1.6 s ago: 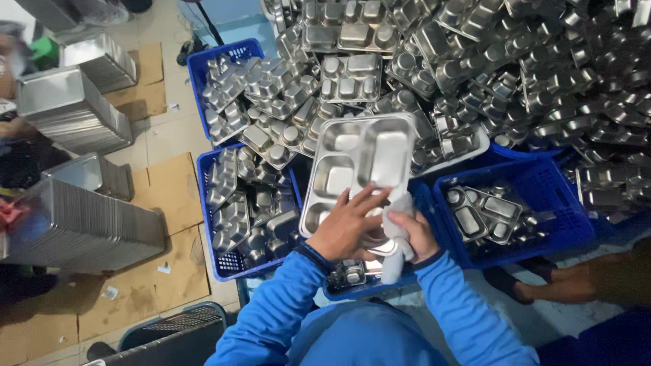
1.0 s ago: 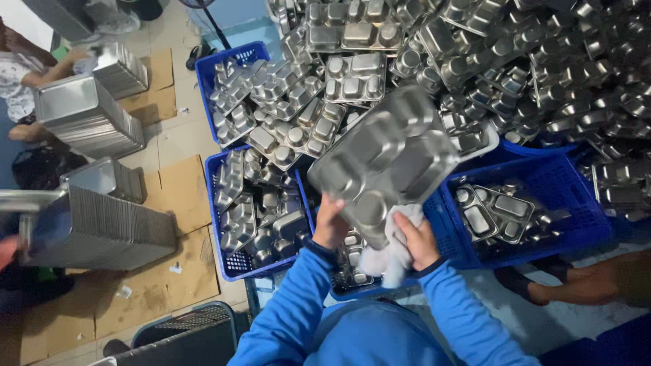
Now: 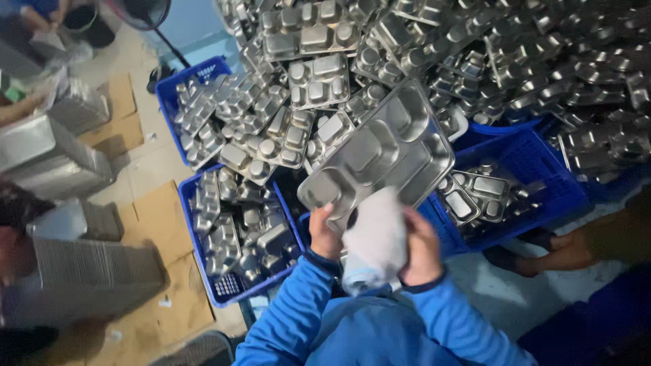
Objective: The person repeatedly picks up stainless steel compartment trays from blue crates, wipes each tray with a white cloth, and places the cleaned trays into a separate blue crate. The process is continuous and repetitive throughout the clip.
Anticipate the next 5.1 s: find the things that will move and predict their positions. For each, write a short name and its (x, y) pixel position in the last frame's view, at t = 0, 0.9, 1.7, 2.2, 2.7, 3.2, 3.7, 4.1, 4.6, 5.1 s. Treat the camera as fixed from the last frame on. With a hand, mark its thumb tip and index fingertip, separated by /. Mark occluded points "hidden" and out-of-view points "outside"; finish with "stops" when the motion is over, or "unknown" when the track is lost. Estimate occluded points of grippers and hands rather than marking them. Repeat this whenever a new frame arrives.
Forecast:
white cloth: (376, 236) (483, 238) (399, 217) (470, 235) (417, 232) (402, 206) (519, 201) (416, 224) (407, 239) (440, 185)
steel compartment tray: (378, 163) (412, 234) (414, 225) (403, 206) (425, 213) (419, 191) (403, 183) (394, 173) (409, 157) (378, 221)
left hand: (328, 207)/(336, 187) (360, 230)/(376, 213) (351, 230)/(366, 223) (340, 218)/(358, 203) (358, 239)/(381, 200) (372, 211)/(387, 187) (341, 202)/(360, 189) (327, 189)/(348, 173) (348, 205)/(352, 174) (370, 218)/(386, 199)
right hand: (399, 223)/(394, 203) (474, 228)/(478, 214) (419, 216)/(421, 197) (477, 243)/(493, 210) (424, 222)/(418, 204) (362, 254)/(379, 213) (506, 219)/(547, 205) (415, 247)/(410, 216) (443, 240)/(423, 221) (419, 210)/(428, 178)

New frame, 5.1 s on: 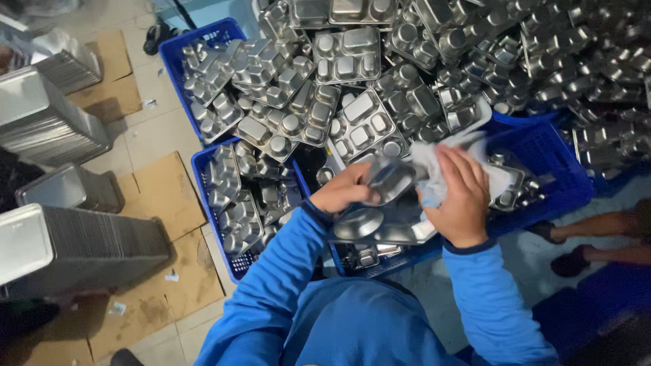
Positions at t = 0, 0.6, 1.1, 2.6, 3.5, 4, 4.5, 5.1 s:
white cloth: (453, 168) (419, 220) (362, 229) (356, 258) outside outside outside outside
steel compartment tray: (384, 201) (391, 202) (321, 224) (301, 229) outside outside outside outside
left hand: (377, 199)/(394, 180) (349, 202)/(362, 202) (301, 270)/(300, 250) (285, 265)/(287, 254) outside outside outside (577, 353)/(576, 343)
right hand: (428, 193)/(441, 159) (422, 199)/(427, 195) (354, 214)/(355, 207) (344, 240)/(349, 230) outside outside outside outside

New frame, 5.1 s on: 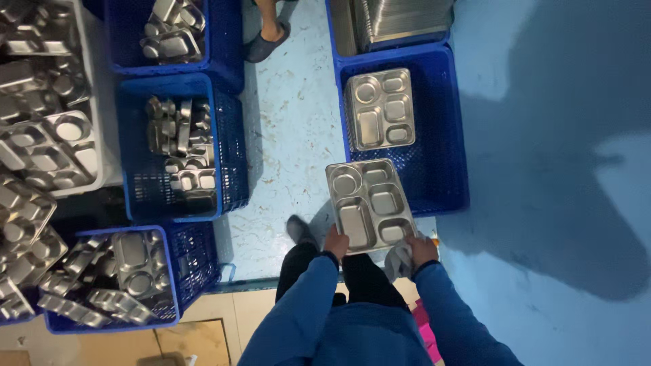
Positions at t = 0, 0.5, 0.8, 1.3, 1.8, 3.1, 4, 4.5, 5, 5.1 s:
white cloth: (399, 260) (429, 224) (440, 209) (442, 208) (446, 198) (411, 183) (238, 295) (228, 240) (223, 173) (217, 178)
steel compartment tray: (370, 205) (411, 171) (433, 156) (434, 158) (443, 143) (457, 137) stops
steel compartment tray: (380, 109) (380, 109) (380, 109) (376, 115) (330, 123) hidden hidden hidden hidden hidden
left hand: (345, 230)/(342, 216) (377, 173)/(378, 171) (378, 143)/(369, 138) (366, 140)/(362, 139) (319, 164)/(320, 159) (363, 145)/(351, 143) (255, 294)/(243, 284) (232, 272)/(210, 274) (215, 194)/(203, 195) (189, 192)/(182, 193)
right hand: (396, 226)/(392, 219) (427, 200)/(427, 194) (445, 189)/(448, 186) (449, 196)/(449, 190) (459, 180)/(464, 176) (418, 166)/(419, 163) (264, 256)/(264, 259) (228, 226)/(224, 227) (226, 175)/(226, 174) (222, 178)/(220, 178)

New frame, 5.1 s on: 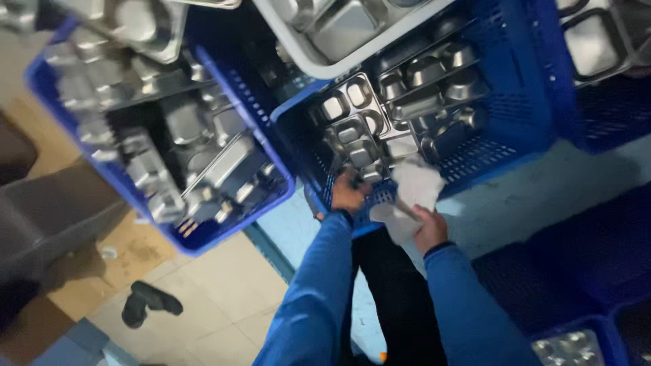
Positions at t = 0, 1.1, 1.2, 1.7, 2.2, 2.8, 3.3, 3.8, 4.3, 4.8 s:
white cloth: (409, 198) (468, 218) (403, 281) outside outside outside outside outside outside outside
steel compartment tray: (358, 149) (393, 293) (350, 322) outside outside outside outside outside outside outside
left hand: (371, 182)/(359, 164) outside/(306, 285) (317, 327)/(333, 274) outside outside outside outside outside outside outside
right hand: (417, 209)/(411, 200) (473, 285)/(448, 257) (421, 330)/(405, 292) outside outside outside outside outside outside outside

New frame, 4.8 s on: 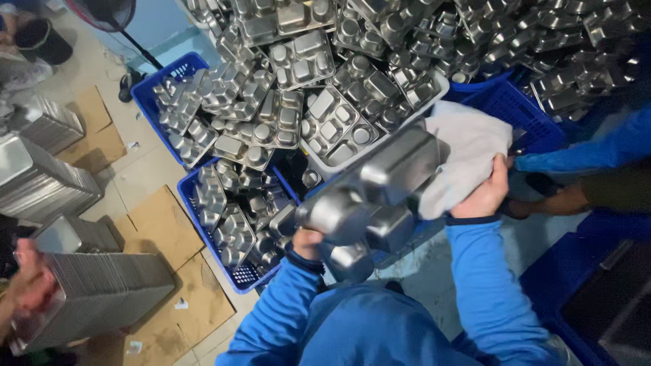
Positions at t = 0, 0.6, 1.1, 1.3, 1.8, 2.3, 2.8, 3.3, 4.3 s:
white cloth: (463, 155) (409, 178) (441, 182) (452, 209) (491, 170) (351, 260) (382, 208) (403, 191) (410, 190)
steel compartment tray: (374, 198) (381, 223) (373, 208) (378, 184) (359, 180) (377, 154) (386, 170) (396, 204) (366, 200)
left hand: (318, 241)/(338, 195) (345, 276)/(371, 221) (299, 182)/(307, 168) (304, 194)/(282, 166) (309, 181)/(312, 170) (331, 194)/(322, 154) (362, 218)/(354, 163) (340, 207)/(353, 174) (325, 227)/(336, 176)
right hand: (497, 156)/(473, 130) (426, 149)/(420, 145) (470, 176)/(450, 161) (474, 179)/(446, 163) (444, 187)/(471, 171) (350, 240)/(342, 214) (353, 249)/(355, 205) (419, 195)/(425, 168) (418, 186)/(421, 186)

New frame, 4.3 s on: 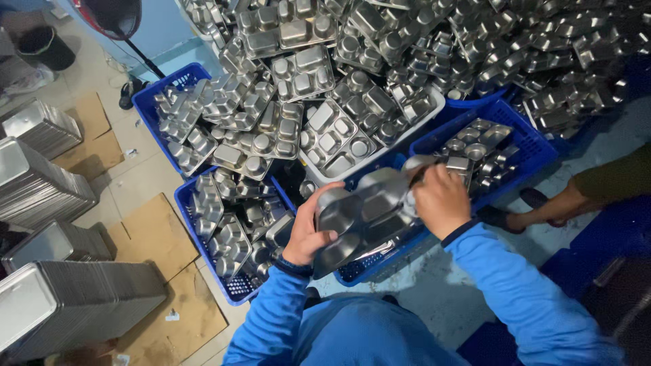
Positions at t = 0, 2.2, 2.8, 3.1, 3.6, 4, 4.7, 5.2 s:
white cloth: (411, 201) outside outside (487, 327) (440, 256) (383, 233) (367, 184) (372, 147)
steel compartment tray: (368, 211) outside (541, 344) (541, 344) (541, 344) (541, 344) (541, 344) hidden
left hand: (329, 238)/(340, 188) (483, 361)/(487, 352) (490, 336)/(485, 311) (483, 300)/(477, 284) (436, 257)/(440, 245) (383, 224)/(386, 221) (365, 192)/(364, 188) (352, 142)/(353, 142)
right hand: (419, 197)/(422, 197) outside outside (506, 342)/(496, 315) (487, 270)/(477, 257) (392, 252)/(402, 227) (369, 177)/(362, 184) (374, 148)/(370, 147)

